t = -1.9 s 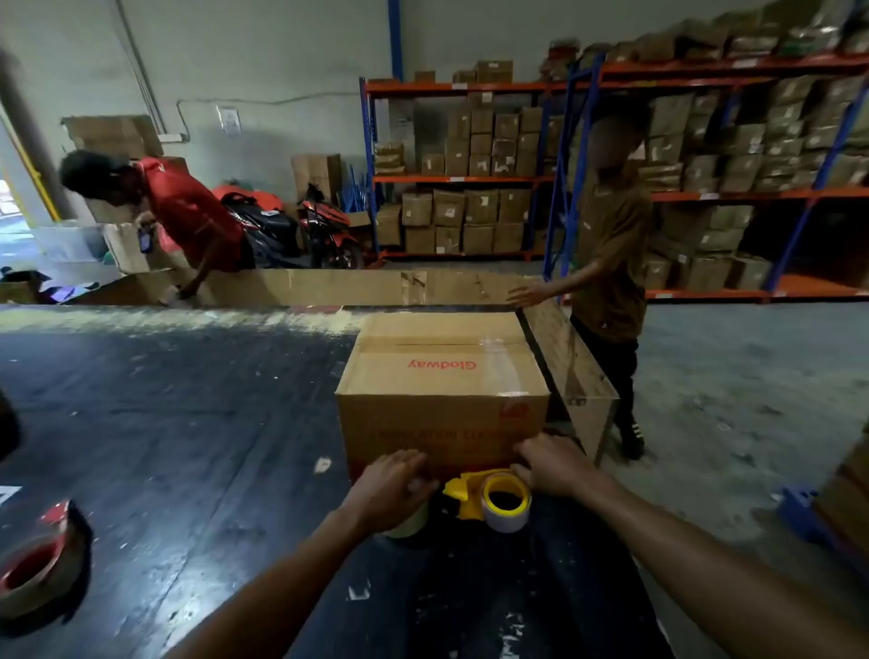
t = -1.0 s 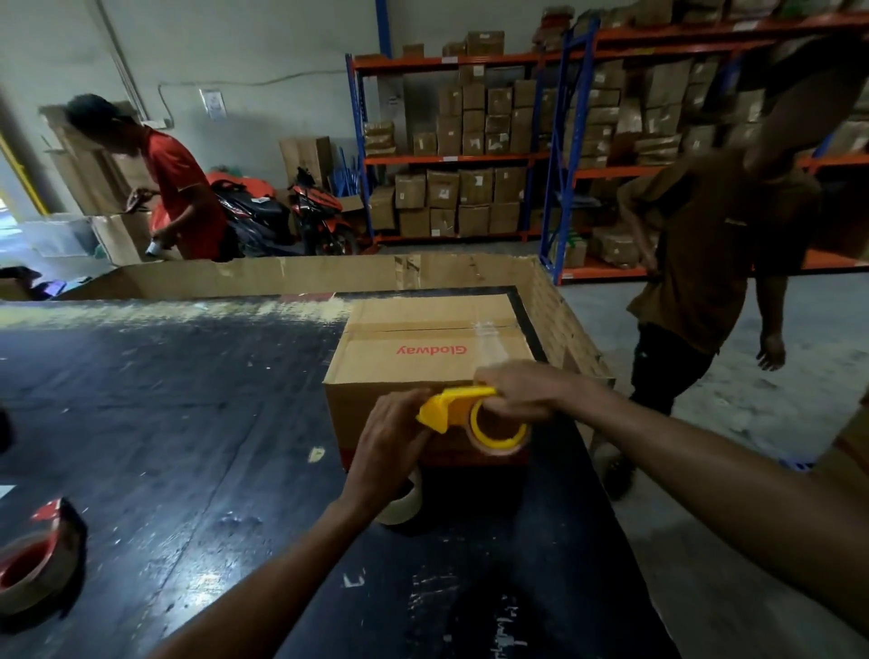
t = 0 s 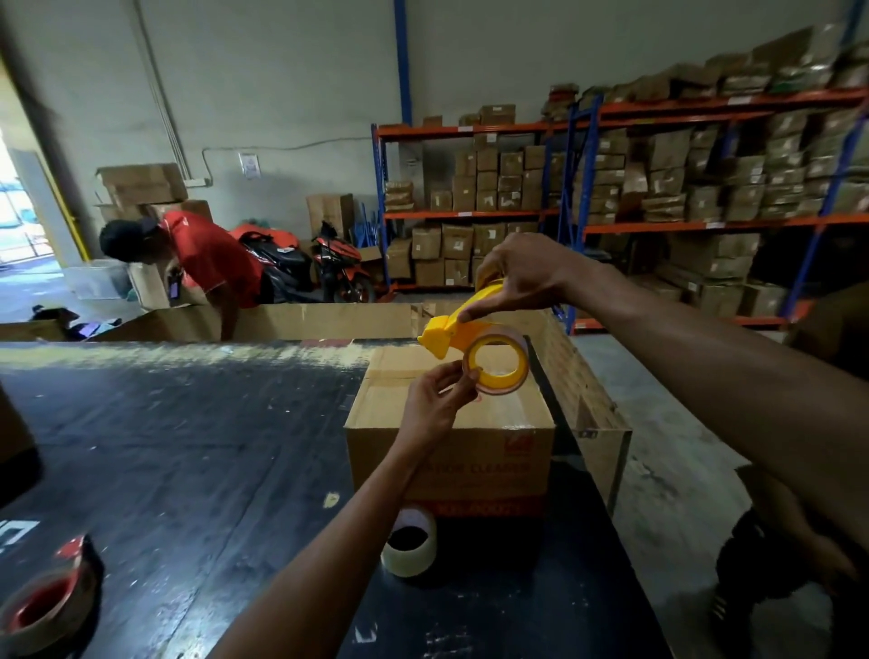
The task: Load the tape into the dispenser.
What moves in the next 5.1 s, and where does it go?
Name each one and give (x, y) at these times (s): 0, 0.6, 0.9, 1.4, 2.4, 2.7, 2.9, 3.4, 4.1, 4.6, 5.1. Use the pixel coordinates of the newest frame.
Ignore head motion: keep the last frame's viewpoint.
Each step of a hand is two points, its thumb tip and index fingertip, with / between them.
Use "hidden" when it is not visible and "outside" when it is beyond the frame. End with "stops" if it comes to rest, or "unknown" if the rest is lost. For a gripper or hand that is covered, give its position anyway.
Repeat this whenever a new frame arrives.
yellow tape dispenser: (472, 334) (473, 310) (470, 329) (466, 338) (449, 377) (440, 371) (444, 364) (449, 344) (469, 338) (468, 339) (473, 331)
empty white tape core: (496, 361) (521, 437) (511, 539) (509, 548) stops
clear packing tape roll: (409, 542) (409, 542) (409, 542) (409, 542) (431, 494) (439, 412) (450, 405) (457, 372) (480, 362) stops
left hand: (475, 372)/(475, 361) (496, 447)/(502, 449) (505, 537)/(492, 566) (482, 526)/(469, 562) (467, 539)/(426, 463) (477, 448)/(425, 388) (475, 437)/(425, 381) (488, 407)/(432, 350) (476, 402)/(455, 379) (476, 401)/(459, 382) (454, 385)/(454, 379)
right hand: (460, 316)/(488, 296) (461, 296)/(483, 266) (458, 316)/(485, 290) (457, 326)/(476, 293) (432, 365)/(468, 344) (432, 361)/(462, 346) (439, 348)/(470, 344) (460, 358)/(468, 337) (497, 357)/(482, 347) (489, 349)/(478, 341) (495, 347)/(490, 338)

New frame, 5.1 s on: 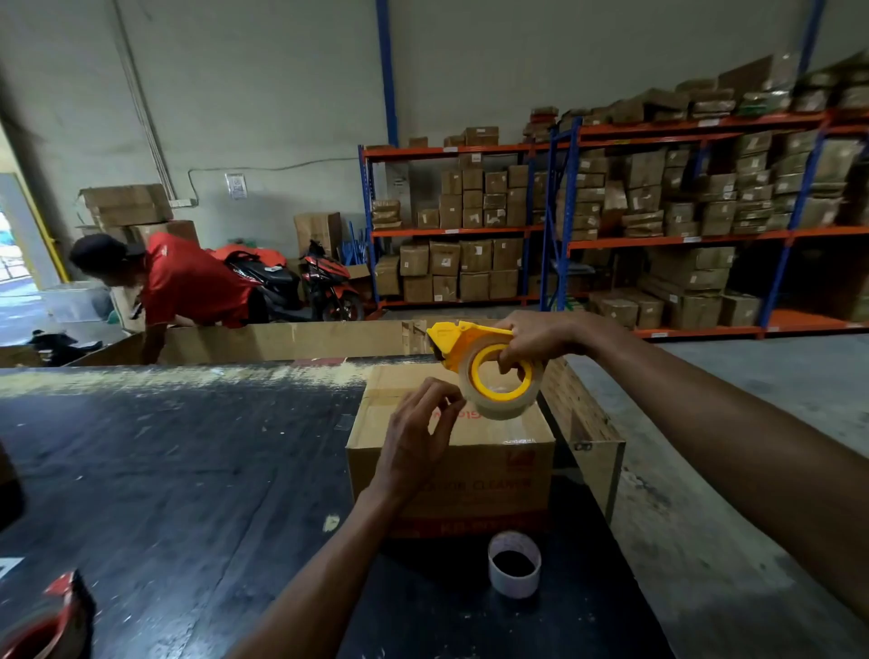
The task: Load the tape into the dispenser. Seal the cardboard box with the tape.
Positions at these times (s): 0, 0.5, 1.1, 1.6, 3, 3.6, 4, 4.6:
yellow tape dispenser: (475, 349) (478, 349) (497, 359) (501, 359) (490, 377) (495, 395) (490, 393) (493, 400)
clear packing tape roll: (500, 378) (499, 384) (526, 386) (533, 382) (503, 408) (512, 425) (508, 411) (515, 418)
left hand: (459, 403)/(459, 397) (448, 370)/(450, 363) (450, 367)/(462, 368) (458, 379)/(474, 385) (475, 370)/(481, 380) (487, 373)/(493, 381) (493, 378)/(496, 382) (495, 384)/(483, 379)
right hand: (497, 364)/(491, 355) (491, 371)/(491, 366) (512, 365)/(505, 352) (522, 359)/(499, 329) (496, 389)/(496, 343) (488, 395)/(503, 374) (488, 382)/(505, 377) (489, 390)/(512, 382)

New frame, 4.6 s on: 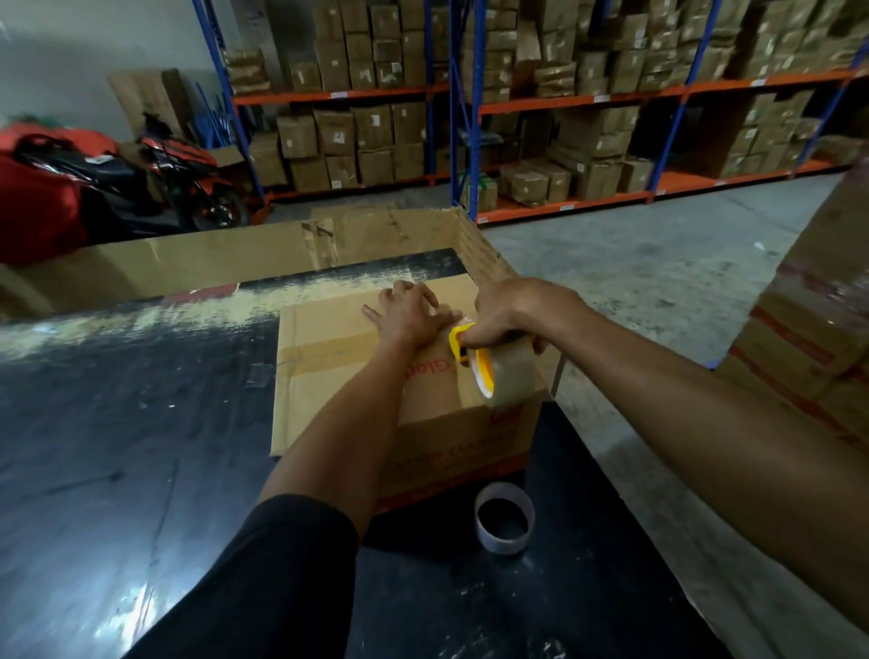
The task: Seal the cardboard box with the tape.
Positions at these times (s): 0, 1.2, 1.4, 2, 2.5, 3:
yellow tape dispenser: (470, 352) (482, 380) (492, 396) (512, 421) (523, 442) (450, 519)
clear packing tape roll: (504, 374) (520, 391) (532, 419) (556, 440) (565, 456) (491, 537)
left hand: (453, 313)/(437, 308) (466, 353)/(471, 327) (472, 351)/(479, 326) (484, 362)/(489, 334) (487, 362)/(489, 335) (431, 355)/(430, 338)
right hand: (465, 339)/(493, 323) (471, 351)/(499, 335) (484, 372)/(516, 367) (505, 404)/(533, 368) (523, 417)/(543, 395) (465, 514)/(463, 497)

